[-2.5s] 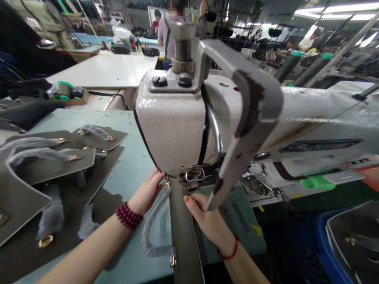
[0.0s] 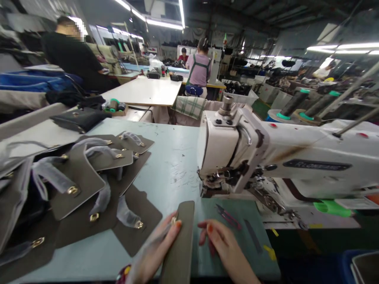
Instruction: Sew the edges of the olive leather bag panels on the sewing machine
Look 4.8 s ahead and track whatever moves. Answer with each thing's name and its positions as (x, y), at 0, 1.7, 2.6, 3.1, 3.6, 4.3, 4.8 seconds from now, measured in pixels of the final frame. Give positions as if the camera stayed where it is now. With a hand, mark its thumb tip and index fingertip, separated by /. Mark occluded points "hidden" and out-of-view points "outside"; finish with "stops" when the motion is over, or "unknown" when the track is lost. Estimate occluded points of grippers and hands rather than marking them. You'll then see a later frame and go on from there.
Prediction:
olive leather panel with wrapped handle: (179, 245) (186, 174) hidden hidden hidden hidden hidden
olive leather panel with wrapped handle: (136, 219) (165, 242) (180, 184) (185, 175) (184, 175) (184, 173) (182, 171)
left hand: (180, 228)/(178, 206) (162, 250)/(157, 229) (177, 186)/(176, 179) (187, 171)/(187, 166) (184, 179)/(187, 181) (191, 186)/(184, 195) (189, 184)/(184, 191)
right hand: (203, 225)/(196, 227) (197, 270)/(190, 263) (202, 202)/(200, 220) (204, 190)/(199, 208) (203, 190)/(196, 206) (202, 189)/(191, 205) (198, 187)/(186, 198)

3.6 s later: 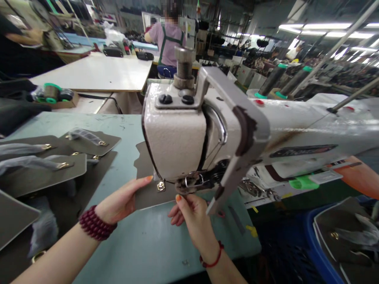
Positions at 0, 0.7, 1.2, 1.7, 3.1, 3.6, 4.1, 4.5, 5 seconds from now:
olive leather panel with wrapped handle: hidden hidden hidden hidden (155, 169) (112, 190) (47, 221) hidden hidden
olive leather panel with wrapped handle: (154, 178) (152, 177) (149, 175) (145, 178) (145, 218) (145, 218) (145, 218) (145, 218) (153, 210)
pink thread snips: (220, 212) (220, 212) (220, 212) (220, 212) (211, 208) (192, 217) (170, 214) (214, 206) (215, 207)
left hand: (156, 182)/(161, 182) (164, 190)/(156, 203) (162, 188)/(156, 198) (162, 190)/(156, 203) (157, 170)/(165, 167) unknown
right hand: (179, 192)/(173, 211) (179, 190)/(168, 210) (175, 188)/(161, 204) (174, 189)/(162, 206) (215, 210)/(211, 205) (191, 216)/(190, 209) (174, 216)/(172, 218) (217, 207)/(213, 205) (186, 207)/(180, 202)

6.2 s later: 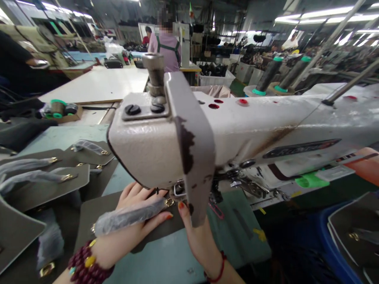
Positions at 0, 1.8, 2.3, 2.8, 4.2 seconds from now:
olive leather panel with wrapped handle: (131, 219) (132, 218) (128, 210) (132, 201) (140, 209)
right hand: (181, 205)/(177, 218) (183, 212)/(178, 231) (181, 202)/(176, 222) (179, 194)/(176, 220) (181, 196)/(178, 211)

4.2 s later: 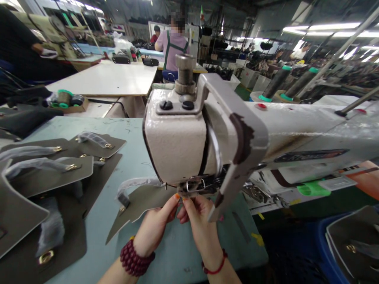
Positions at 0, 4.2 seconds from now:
olive leather panel with wrapped handle: (145, 204) (177, 246)
right hand: (185, 194)/(180, 209) (188, 238)/(188, 257)

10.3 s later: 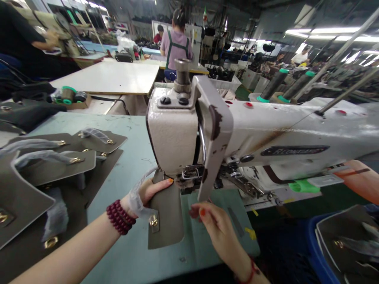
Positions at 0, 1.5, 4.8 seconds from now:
olive leather panel with wrapped handle: (166, 209) (169, 203) (159, 201)
left hand: (173, 183)/(180, 184) (174, 177)/(174, 175) (157, 185)/(152, 174)
right hand: (203, 205)/(195, 206) (180, 189)/(184, 204) (183, 202)/(178, 218)

